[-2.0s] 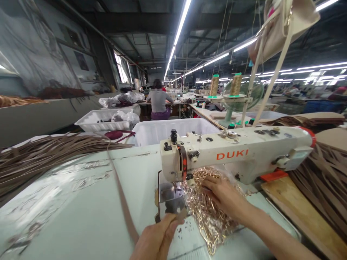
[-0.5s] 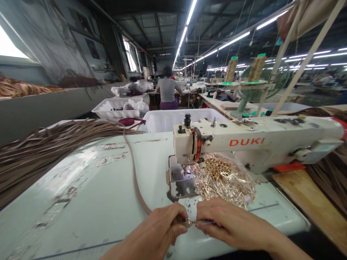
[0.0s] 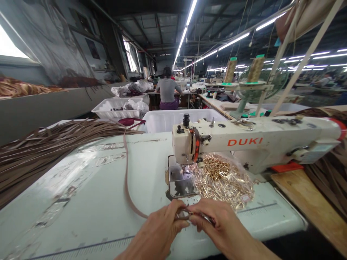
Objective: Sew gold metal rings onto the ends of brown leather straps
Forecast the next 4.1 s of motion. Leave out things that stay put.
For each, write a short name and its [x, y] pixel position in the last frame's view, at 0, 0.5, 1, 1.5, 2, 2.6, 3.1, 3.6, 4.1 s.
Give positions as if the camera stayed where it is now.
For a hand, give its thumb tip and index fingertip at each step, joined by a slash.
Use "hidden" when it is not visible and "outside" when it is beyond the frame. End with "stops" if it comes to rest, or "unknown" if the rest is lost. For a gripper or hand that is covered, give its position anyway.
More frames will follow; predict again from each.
brown leather strap: [126, 186] [122, 185] [123, 179] [126, 154] [128, 153] [183, 172] stops
gold metal ring clasp: [184, 214] [188, 216] [187, 201] hidden hidden hidden [185, 180] [184, 178] [182, 179]
left hand: [182, 220]/[187, 212] [178, 221]/[185, 224] [182, 201]/[184, 208] [180, 179]/[179, 180] [177, 186]/[183, 183] [182, 175]/[186, 175] [182, 176]/[188, 174] [180, 174]/[186, 172] [180, 168]/[183, 170]
right hand: [190, 217]/[186, 220] [190, 222]/[186, 219] [187, 203]/[190, 212] [190, 183]/[184, 183] [191, 181]/[182, 183] [194, 180]/[188, 179] [197, 178]/[193, 180] [199, 175]/[196, 177] [193, 173]/[192, 172]

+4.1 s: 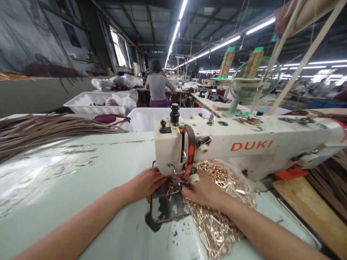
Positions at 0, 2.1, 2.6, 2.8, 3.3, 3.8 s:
brown leather strap: [172, 183] [122, 163] [127, 168] [115, 180] [178, 245] [177, 223]
left hand: [167, 178]/[172, 180] [167, 182]/[174, 182] [165, 186]/[173, 184] [161, 203]/[174, 193] [177, 222]/[183, 208] [175, 242]/[173, 203]
right hand: [184, 185]/[183, 183] [189, 180]/[182, 180] [181, 184]/[181, 178] [180, 184]/[179, 172] [179, 187]/[181, 176] [178, 188]/[175, 179]

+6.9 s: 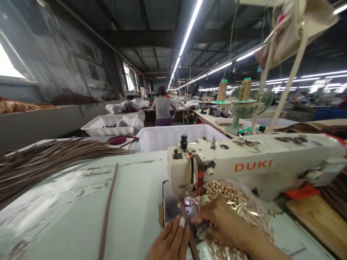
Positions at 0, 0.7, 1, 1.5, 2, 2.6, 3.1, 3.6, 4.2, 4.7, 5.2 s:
brown leather strap: [190, 235] [196, 258] outside outside outside outside outside [189, 259] [191, 246] [175, 209] [189, 237]
left hand: [175, 249]/[189, 232] outside/[191, 233] outside/[191, 233] outside/[192, 235] outside/[192, 233] outside/[191, 232] outside/[191, 227] outside/[192, 229] outside/[189, 226] [187, 255]/[185, 223] outside/[189, 227]

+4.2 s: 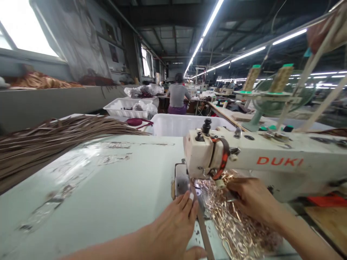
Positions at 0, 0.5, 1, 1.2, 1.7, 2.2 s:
brown leather strap: [201, 218] [187, 187] [198, 212] [198, 210] [197, 198] [197, 185]
left hand: [210, 258]/[200, 203] [195, 224]/[195, 200] [203, 246]/[199, 204] [204, 239]/[200, 205] [199, 208]/[200, 205] [194, 183]/[197, 183]

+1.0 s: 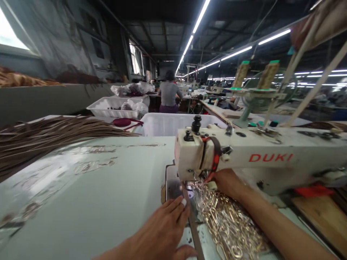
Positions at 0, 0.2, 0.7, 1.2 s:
brown leather strap: [191, 217] [191, 215] [189, 201] [190, 187]
left hand: [196, 256]/[192, 208] [198, 248]/[193, 209] [192, 213]/[193, 209] [186, 185]/[189, 185]

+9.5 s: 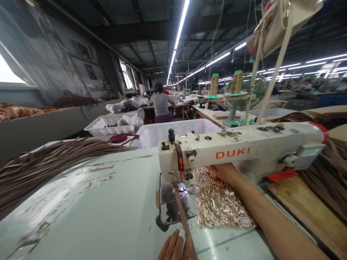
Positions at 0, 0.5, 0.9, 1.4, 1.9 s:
brown leather strap: hidden hidden hidden [181, 211] [177, 197]
gold metal ring clasp: hidden hidden hidden [190, 255] [181, 220]

